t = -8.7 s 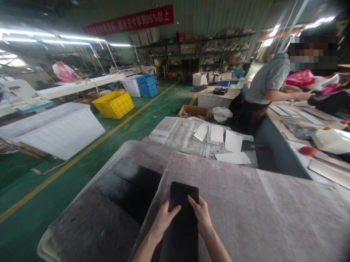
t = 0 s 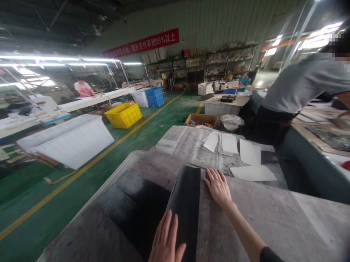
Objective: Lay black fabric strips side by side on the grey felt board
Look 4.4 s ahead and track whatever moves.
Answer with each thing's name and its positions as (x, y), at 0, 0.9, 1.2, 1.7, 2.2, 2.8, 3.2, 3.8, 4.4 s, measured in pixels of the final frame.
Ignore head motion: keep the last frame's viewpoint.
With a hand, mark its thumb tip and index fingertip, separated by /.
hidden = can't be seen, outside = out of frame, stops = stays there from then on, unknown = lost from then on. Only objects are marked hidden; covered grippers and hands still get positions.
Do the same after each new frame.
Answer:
left hand: (176, 239)/(176, 217) (184, 218)/(180, 199) (198, 201)/(194, 182) (197, 191)/(194, 175) (199, 186)/(195, 171) (199, 187)/(195, 172) (199, 188)/(195, 173) stops
right hand: (205, 179)/(207, 170) (206, 185)/(204, 174) (206, 185)/(205, 174) (206, 184)/(205, 174) (207, 183)/(205, 173) (203, 178)/(202, 170) (204, 178)/(202, 168) (203, 179)/(199, 172) (203, 179)/(199, 172)

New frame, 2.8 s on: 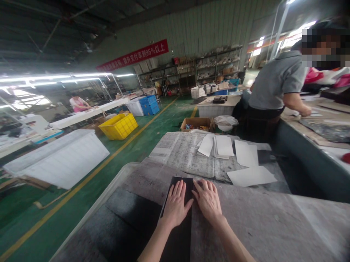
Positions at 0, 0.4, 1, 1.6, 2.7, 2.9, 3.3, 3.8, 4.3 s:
left hand: (191, 201)/(186, 183) (191, 202)/(186, 184) (191, 203)/(185, 185) (190, 205)/(184, 187) (188, 210)/(184, 192) (188, 210)/(185, 192) (188, 212)/(184, 193) (187, 214)/(183, 193) (186, 228)/(184, 206)
right hand: (195, 190)/(193, 180) (195, 190)/(193, 178) (195, 191)/(190, 182) (195, 190)/(191, 182) (199, 195)/(189, 187) (199, 197)/(188, 189) (198, 197)/(188, 188) (199, 197)/(188, 188) (200, 201)/(187, 195)

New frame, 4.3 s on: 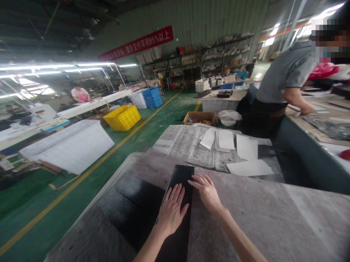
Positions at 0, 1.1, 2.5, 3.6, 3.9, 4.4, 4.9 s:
right hand: (200, 185)/(189, 180) (198, 188)/(188, 181) (197, 195)/(188, 188) (198, 205)/(186, 198) stops

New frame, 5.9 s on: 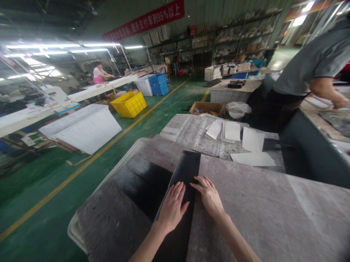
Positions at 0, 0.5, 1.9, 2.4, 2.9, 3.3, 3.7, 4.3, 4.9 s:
left hand: (187, 202)/(187, 186) (187, 204)/(187, 187) (187, 218)/(184, 196) (187, 218)/(184, 196) (187, 220)/(183, 196) (161, 212)/(158, 196) (164, 221)/(162, 203) (166, 199)/(166, 186) (171, 201)/(168, 186)
right hand: (201, 189)/(190, 183) (200, 189)/(190, 182) (200, 195)/(189, 186) (201, 194)/(189, 186) (208, 189)/(201, 181) (195, 226)/(194, 210) (185, 231)/(190, 211) (189, 211)/(195, 198) (190, 210)/(196, 197)

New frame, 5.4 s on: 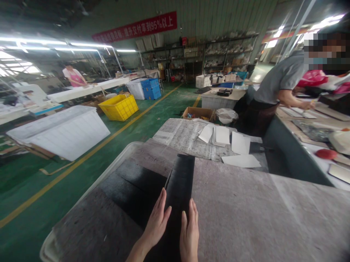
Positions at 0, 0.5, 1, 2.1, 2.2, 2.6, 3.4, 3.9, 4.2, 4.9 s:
right hand: (184, 214)/(190, 201) (185, 214)/(190, 201) (197, 210)/(194, 199) (189, 213)/(182, 201) (189, 213)/(182, 201) (188, 213)/(182, 201) (195, 215)/(182, 208) (195, 215)/(182, 207) (196, 213)/(183, 207) (185, 208)/(188, 212)

